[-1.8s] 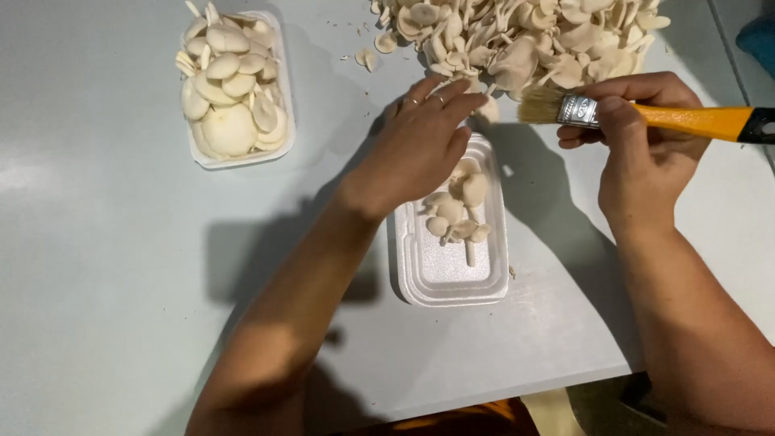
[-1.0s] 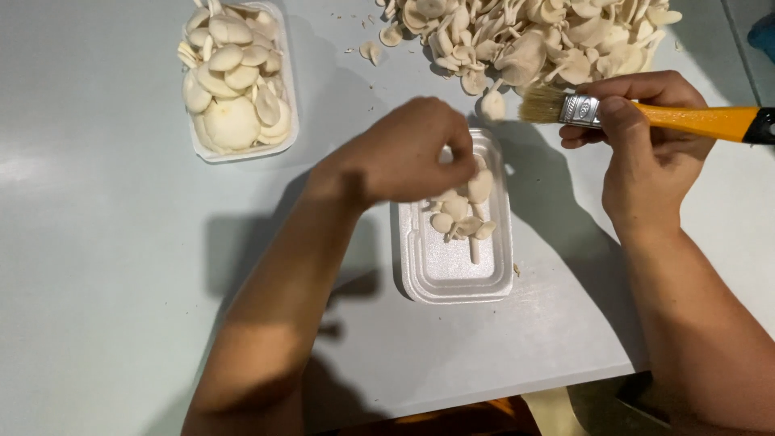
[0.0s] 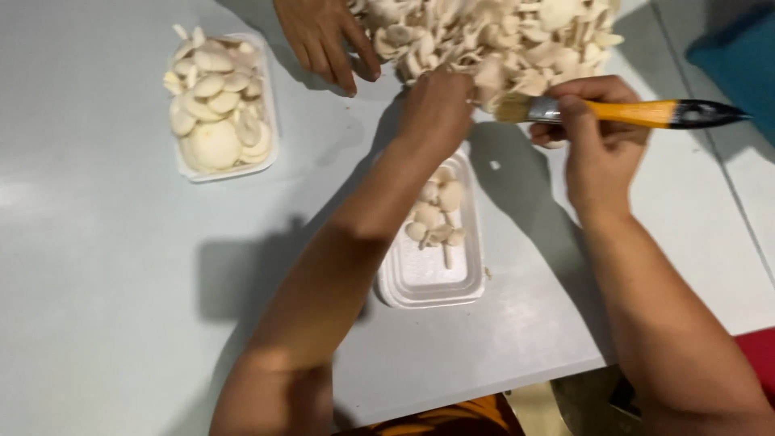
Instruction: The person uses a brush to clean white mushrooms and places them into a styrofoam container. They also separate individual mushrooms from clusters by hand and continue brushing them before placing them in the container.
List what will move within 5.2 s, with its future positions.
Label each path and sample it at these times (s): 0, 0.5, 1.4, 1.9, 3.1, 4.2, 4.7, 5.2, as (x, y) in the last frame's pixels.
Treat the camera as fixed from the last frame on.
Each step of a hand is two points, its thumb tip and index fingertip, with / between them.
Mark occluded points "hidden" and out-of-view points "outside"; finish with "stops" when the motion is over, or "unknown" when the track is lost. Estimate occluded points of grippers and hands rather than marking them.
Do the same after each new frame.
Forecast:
brush with yellow and black handle: (620, 111) (584, 126) (580, 143) (591, 134) (688, 92) (601, 80) (578, 90) (634, 82)
small white mushroom piece: (458, 113) (462, 106) (452, 120) (471, 124) (449, 144) hidden hidden hidden
left hand: (456, 103)/(475, 103) (463, 111)/(475, 88) (448, 128)/(476, 102) (463, 107)/(482, 92) (469, 148)/(463, 158) (471, 239)/(451, 234) (465, 237)/(445, 235) (463, 231)/(448, 223)
right hand: (568, 94)/(562, 96) (531, 114)/(521, 110) (514, 119)/(508, 108) (508, 118)/(514, 113) (675, 73)/(661, 80) (569, 105)/(573, 98) (568, 109)/(563, 92) (574, 87)/(583, 97)

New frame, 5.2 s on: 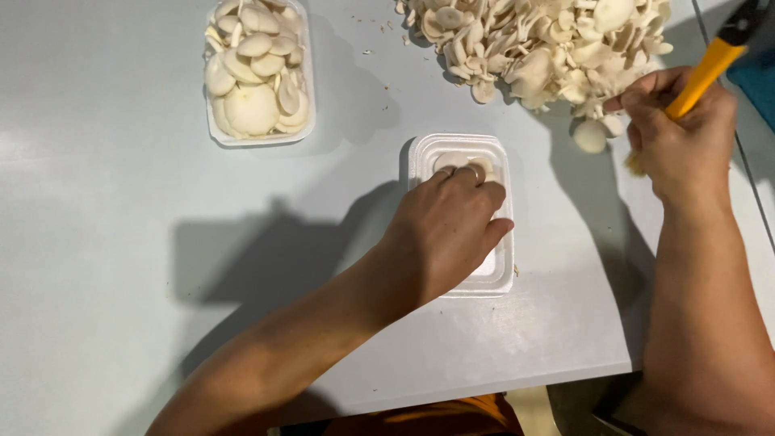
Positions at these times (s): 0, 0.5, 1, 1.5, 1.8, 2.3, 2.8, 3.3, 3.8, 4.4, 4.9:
brush with yellow and black handle: (694, 88) (722, 79) (666, 110) (668, 150) (701, 143) (675, 159) (704, 126) (706, 116) (694, 129) (688, 128) (643, 148)
partly filled white styrofoam tray: (460, 216) (460, 216) (460, 216) (460, 216) (460, 216) (460, 216) (460, 216) (460, 216) (460, 216) (438, 218) (438, 212)
small white mushroom cluster: hidden hidden (569, 106) (493, 124) (506, 154) (501, 138) (485, 189) (471, 234) (459, 274) stops
left hand: (504, 222)/(488, 213) (495, 193)/(487, 178) (517, 196)/(515, 182) (506, 149)/(511, 152) (497, 172)/(464, 196) (483, 157)/(457, 180) (457, 256)/(477, 259) (461, 197)/(519, 176) (463, 187)/(511, 186) (460, 118)/(488, 110) (459, 213)/(433, 213)
right hand: (628, 88)/(638, 99) (668, 105)/(695, 86) (589, 116)/(601, 126) (628, 140)/(592, 130) (733, 129)/(693, 122) (641, 164)/(628, 134) (688, 104)/(673, 95) (687, 97)/(678, 72) (651, 95)/(644, 80) (648, 97)/(639, 83) (582, 124)/(574, 115)

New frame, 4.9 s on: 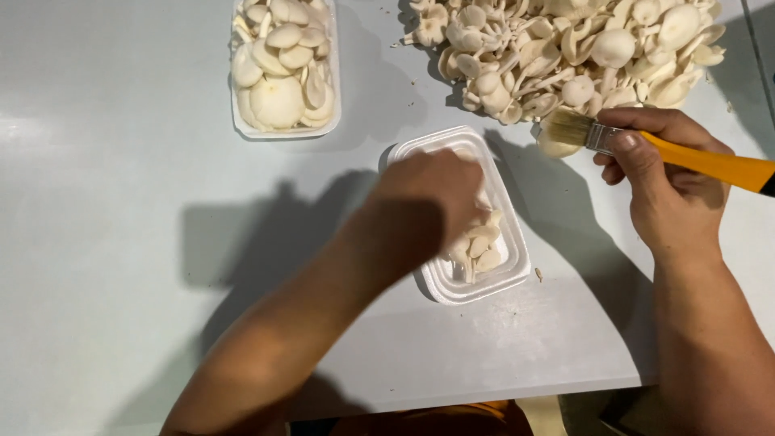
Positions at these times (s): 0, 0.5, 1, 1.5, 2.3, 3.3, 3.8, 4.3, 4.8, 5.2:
brush with yellow and black handle: (684, 156) (698, 151) (706, 149) (761, 143) (750, 145) (756, 143) outside (690, 117) (670, 111) (707, 127)
partly filled white styrofoam tray: (460, 214) (477, 244) stops
white mushroom cluster with broad cap: (558, 142) (558, 142) (558, 142) (558, 142) (558, 142) (558, 142) (558, 142) (558, 142) (587, 119) (602, 137)
left hand: (482, 215)/(455, 215) (406, 163)/(436, 172) (452, 237)/(475, 258) (442, 230)/(458, 253) (430, 225)/(457, 259) (447, 193)/(474, 217) (485, 115)/(447, 126) (469, 139)/(458, 98) (527, 181)/(541, 117) (563, 181)/(552, 112)
right hand: (619, 129)/(609, 119) (640, 119)/(623, 113) (647, 117)/(629, 110) (693, 104)/(673, 95) (682, 108)/(661, 101) (690, 105)/(667, 100) (718, 96)/(695, 90) (653, 129)/(643, 109) (608, 121)/(621, 117) (632, 136)/(651, 129)

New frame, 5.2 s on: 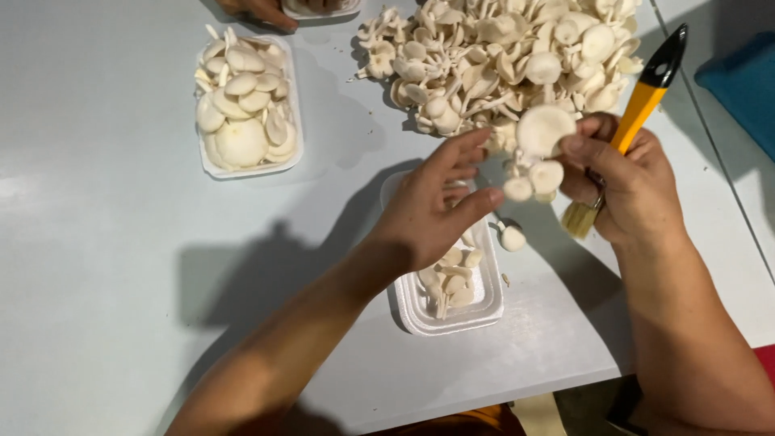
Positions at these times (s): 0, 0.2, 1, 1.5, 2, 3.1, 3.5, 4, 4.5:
brush with yellow and black handle: (627, 131) (590, 151) (613, 175) (619, 175) (669, 136) (669, 133) (582, 149) (569, 163) (580, 194)
white mushroom cluster with broad cap: (540, 148) (511, 174) (490, 174) (475, 154) (456, 172) (454, 215) stops
small white mushroom: hidden hidden hidden hidden (517, 172) (517, 172) (517, 172) (525, 172) (488, 184)
left hand: (501, 192)/(488, 131) (504, 200)/(513, 161) (493, 195)/(492, 154) (473, 175)/(473, 141) (461, 182)/(460, 154) (423, 198)/(412, 201) (427, 183)/(405, 188) (444, 182)/(439, 175) (488, 196)/(489, 146)
right hand: (568, 144)/(582, 137) (538, 170)/(540, 163) (549, 182)/(542, 158) (570, 180)/(559, 160) (620, 113)/(615, 109) (625, 107)/(622, 113) (549, 159)/(554, 154) (529, 181)/(533, 171) (511, 206)/(516, 196)

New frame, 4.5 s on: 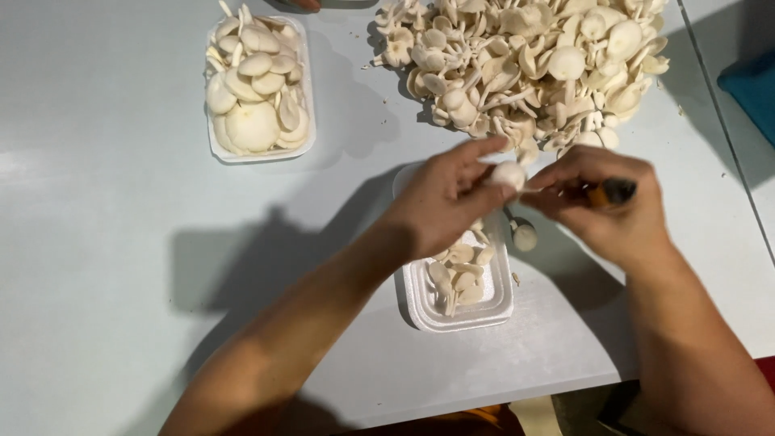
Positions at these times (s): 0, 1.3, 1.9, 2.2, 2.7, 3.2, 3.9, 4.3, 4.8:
brush with yellow and black handle: (602, 194) (576, 173) (588, 217) (690, 177) (693, 158) (529, 211) (661, 165) (652, 167) (624, 136)
round white mushroom with short stem: (523, 235) (523, 235) (523, 235) (523, 235) (523, 235) (523, 240) (502, 161) (503, 188) hidden
small white mushroom: (509, 179) hidden (476, 245) stops
small white mushroom: hidden (555, 189) (518, 191) (489, 150) (490, 170) (475, 204) (457, 246) hidden hidden
left hand: (508, 192)/(509, 140) (446, 235)/(463, 259) (520, 201)/(534, 166) (496, 171)/(499, 127) (494, 171)/(508, 165) (448, 245)/(473, 255) (498, 174)/(510, 138) (492, 199)/(525, 164) (438, 254)/(463, 269)
right hand: (528, 203)/(534, 193) (563, 194)/(560, 175) (529, 197)/(534, 196) (773, 146)/(646, 129) (662, 122)/(649, 146) (514, 240)/(513, 225) (618, 143)/(604, 169) (652, 136)/(597, 156) (597, 151)/(594, 145)

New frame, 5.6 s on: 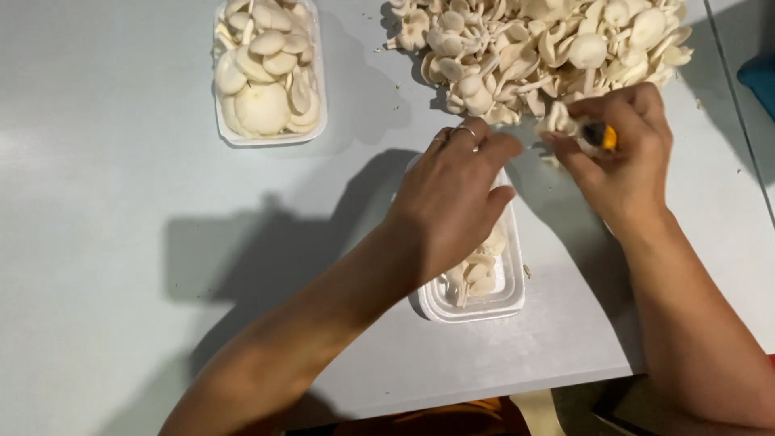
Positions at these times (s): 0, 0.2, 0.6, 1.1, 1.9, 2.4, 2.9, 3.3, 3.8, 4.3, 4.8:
brush with yellow and black handle: (604, 137) (601, 193) (652, 212) (632, 178) (693, 154) (708, 122) (572, 164) (642, 201) (677, 195) (656, 190) (755, 131)
cluster of thin white mushrooms: (557, 124) (550, 146) (531, 140) (519, 141) (529, 163) (526, 219) (514, 221) (506, 223) (495, 226) (495, 226) hidden
round white mushroom: hidden hidden hidden hidden (552, 168) (552, 168) (567, 161) (580, 155) (519, 139) (530, 138) (511, 216)
left hand: (504, 189)/(517, 146) (540, 166)/(529, 138) (514, 160)/(513, 94) (520, 164)/(532, 136) (529, 185)/(527, 162) (530, 243)/(528, 223) (496, 242)/(477, 225) (564, 215)/(549, 159) (531, 150)/(534, 143) (524, 145)/(542, 136) (519, 232)/(519, 217)
right hand: (545, 134)/(573, 107) (546, 150)/(572, 131) (608, 167)/(578, 163) (597, 178)/(591, 148) (673, 135)/(655, 121) (695, 98)/(678, 99) (547, 173)/(548, 150) (569, 165)/(608, 173) (762, 186)/(673, 151) (679, 182)/(619, 160) (743, 85)/(703, 96)

